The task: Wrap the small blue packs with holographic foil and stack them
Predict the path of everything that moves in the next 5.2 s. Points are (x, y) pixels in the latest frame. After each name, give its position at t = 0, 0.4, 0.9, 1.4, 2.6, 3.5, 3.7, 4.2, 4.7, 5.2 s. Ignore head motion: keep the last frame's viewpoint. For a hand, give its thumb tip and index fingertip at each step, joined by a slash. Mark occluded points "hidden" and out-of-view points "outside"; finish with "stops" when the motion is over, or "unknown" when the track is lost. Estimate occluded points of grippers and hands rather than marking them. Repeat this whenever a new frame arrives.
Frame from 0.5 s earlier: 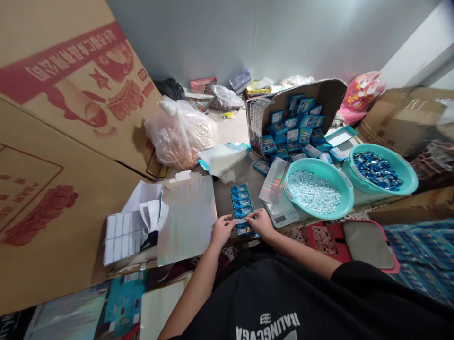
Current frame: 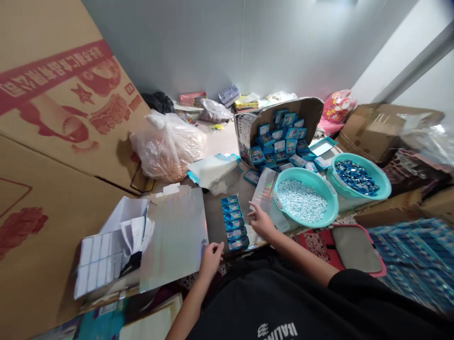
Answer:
holographic sticker sheet: (263, 192) (263, 188) (246, 207) (265, 229) (240, 219) (234, 192) (243, 191) (250, 200) (254, 221) (236, 240)
left hand: (226, 242)/(221, 252) (219, 242)/(218, 248) (261, 218)/(245, 211) (268, 224)/(259, 220) (241, 224)/(243, 213) (246, 208)/(234, 198) (252, 207)/(240, 196) (256, 204)/(242, 189) (257, 223)/(256, 204) (259, 217)/(261, 202)
right hand: (250, 219)/(248, 203) (262, 207)/(260, 209) (260, 210)/(258, 212) (270, 216)/(260, 222) (263, 200)/(252, 204) (276, 176)/(257, 167) (273, 178)/(260, 173) (265, 204)/(262, 207) (280, 206)/(257, 187) (270, 201)/(257, 204)

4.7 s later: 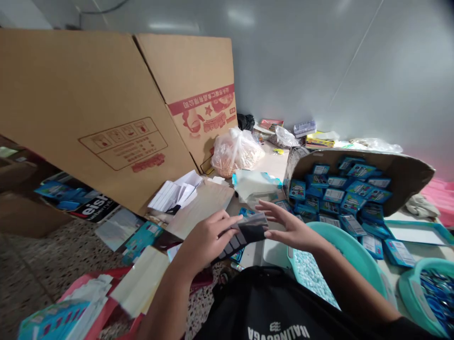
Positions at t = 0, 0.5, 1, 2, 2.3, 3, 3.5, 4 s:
holographic sticker sheet: (243, 234) (222, 237) (228, 215) (279, 206) stops
holographic foil strip: hidden hidden (256, 234) (236, 236) (236, 233) (230, 231) (232, 230) (236, 233)
left hand: (234, 228)/(244, 216) (240, 226)/(248, 217) (248, 245)/(251, 245) (229, 227)/(234, 224) (230, 225)/(231, 222) (231, 232)/(232, 229) (232, 229)/(230, 224) (231, 238)/(225, 238)
right hand: (265, 234)/(257, 206) (256, 221)/(248, 218) (269, 207)/(268, 208) (241, 243)/(234, 234) (242, 233)/(240, 236) (236, 227)/(239, 230) (239, 232)/(239, 235) (239, 233)/(244, 235)

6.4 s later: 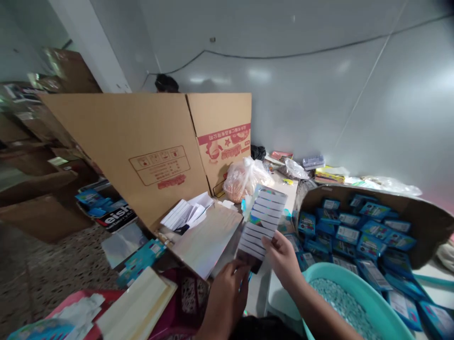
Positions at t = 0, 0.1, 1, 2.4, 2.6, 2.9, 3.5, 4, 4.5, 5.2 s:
holographic sticker sheet: (260, 225) (271, 219) (249, 262) (226, 246) (225, 242) (223, 243) (287, 232) (290, 234) stops
holographic foil strip: hidden hidden hidden hidden hidden hidden (242, 245) (238, 235) (244, 220) (255, 217)
left hand: (247, 272)/(253, 266) (251, 272)/(253, 257) (245, 261)/(245, 242) (245, 246)/(250, 238) (243, 244)/(250, 236) (242, 252)/(251, 247) (244, 244)/(240, 243) (236, 232)/(232, 231) (241, 236)/(241, 223) (233, 231)/(236, 225)
right hand: (261, 235)/(259, 231) (269, 229)/(267, 227) (259, 257)/(250, 254) (252, 246)/(245, 247) (250, 244)/(244, 248) (252, 245)/(245, 243) (307, 236)/(305, 234) (304, 243)/(312, 229) (247, 218)/(243, 223) (252, 219)/(250, 224)

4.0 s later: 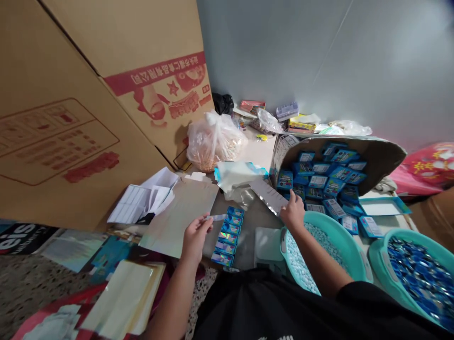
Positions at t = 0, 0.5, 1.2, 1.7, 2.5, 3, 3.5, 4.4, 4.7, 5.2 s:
holographic sticker sheet: (270, 197) (272, 199) (272, 199) (272, 199) (272, 199) (270, 199) (241, 205) (253, 206) (247, 233) (241, 239)
holographic foil strip: (216, 218) (220, 200) (234, 194) (223, 224) (228, 226) (230, 228) (230, 228) (230, 228) hidden hidden
left hand: (213, 218)/(209, 214) (220, 219)/(217, 203) (209, 217)/(212, 209) (220, 219)/(221, 219) (222, 228)/(220, 227) (205, 226)/(203, 223) unknown
right hand: (285, 206)/(291, 190) (223, 197)/(220, 203) (230, 198)/(229, 204) (225, 224)/(223, 219) (232, 225)/(240, 224) (285, 204)/(280, 200) (274, 230)/(262, 223) (295, 217)/(290, 222) (291, 233)/(284, 239) (290, 246)/(275, 242)

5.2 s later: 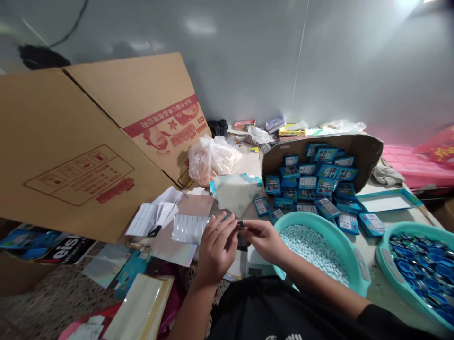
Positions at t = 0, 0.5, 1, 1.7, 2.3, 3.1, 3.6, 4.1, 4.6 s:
holographic sticker sheet: (202, 230) (203, 245) (214, 251) (242, 259) (239, 272) (211, 266) (212, 257) (228, 229) (256, 213)
holographic foil strip: hidden hidden hidden hidden hidden hidden hidden (232, 244) (193, 240)
left hand: (235, 234)/(240, 220) (232, 236)/(238, 225) (236, 238)/(242, 224) (239, 241)/(240, 241) (245, 238)/(246, 242) (244, 245)/(246, 237) (248, 248)/(251, 235) (239, 245)/(235, 248) (202, 237)/(197, 235)
right hand: (239, 232)/(232, 231) (240, 235)/(239, 244) (246, 235)/(239, 241) (244, 241)/(240, 244) (248, 236)/(248, 238) (250, 237)/(251, 238) (253, 234)/(254, 235) (260, 215)/(260, 216) (276, 202)/(280, 198)

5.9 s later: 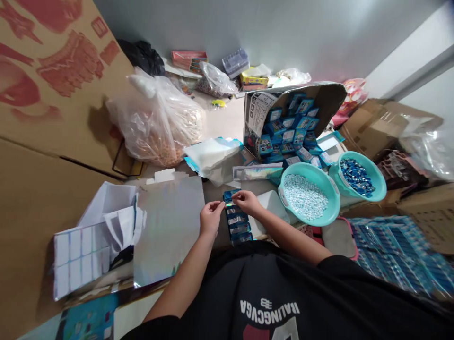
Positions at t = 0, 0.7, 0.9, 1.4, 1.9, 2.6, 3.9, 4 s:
holographic foil strip: (229, 203) (227, 199) (220, 199) (222, 201) (222, 201) (225, 203) (230, 204) (230, 204)
left hand: (225, 202)/(220, 202) (213, 192)/(217, 195) (213, 193)/(218, 192) (208, 193)/(215, 185) (214, 194)/(216, 187) (217, 199)/(229, 204) (226, 202)/(225, 205) (226, 201)/(224, 206)
right hand: (233, 200)/(232, 200) (242, 201)/(238, 192) (246, 193)/(242, 188) (228, 199)/(225, 193) (225, 198)/(225, 201) (230, 194)/(236, 197) (235, 200)/(236, 202) (236, 200)/(238, 200)

